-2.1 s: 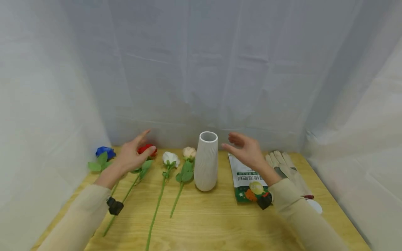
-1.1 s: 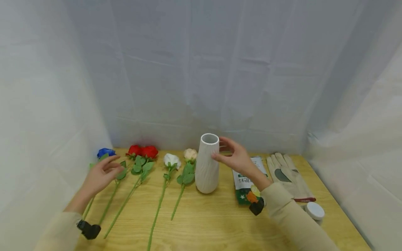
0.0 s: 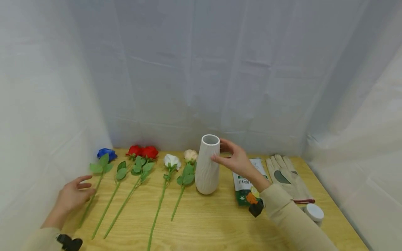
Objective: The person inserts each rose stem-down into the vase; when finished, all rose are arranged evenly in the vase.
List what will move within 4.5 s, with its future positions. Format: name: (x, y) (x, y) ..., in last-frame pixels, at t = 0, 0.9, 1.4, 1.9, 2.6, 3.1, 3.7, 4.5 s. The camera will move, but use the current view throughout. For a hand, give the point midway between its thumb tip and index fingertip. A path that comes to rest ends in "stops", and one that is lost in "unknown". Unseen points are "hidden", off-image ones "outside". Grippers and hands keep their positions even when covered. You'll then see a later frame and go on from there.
blue rose: (106, 154) (106, 154) (106, 154) (98, 151) (96, 123) (94, 119) (97, 116) (100, 103)
left hand: (92, 180) (93, 183) (92, 186) (94, 184) (114, 161) (121, 153) (138, 142) (154, 121)

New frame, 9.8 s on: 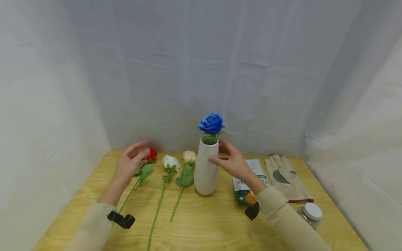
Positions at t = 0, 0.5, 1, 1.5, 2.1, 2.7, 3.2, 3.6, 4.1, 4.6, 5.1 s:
red rose: (133, 152) (133, 152) (133, 152) (133, 152) (133, 152) (131, 153) (129, 151) (120, 145) (103, 126) (110, 113) (113, 104)
left hand: (145, 146) (125, 162) (114, 174) (109, 179) (110, 183) (109, 181) (103, 178) (102, 176) (110, 167) (124, 157) (133, 148)

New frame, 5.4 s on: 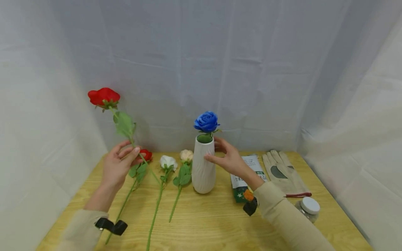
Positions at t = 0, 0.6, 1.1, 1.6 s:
red rose: (104, 98) (98, 85) (86, 93) (83, 91)
left hand: (133, 143) (144, 131) (146, 122) (147, 119)

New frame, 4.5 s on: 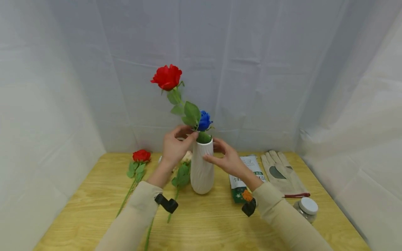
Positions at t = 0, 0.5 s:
red rose: (167, 77) (152, 84)
left hand: (191, 131) (180, 120)

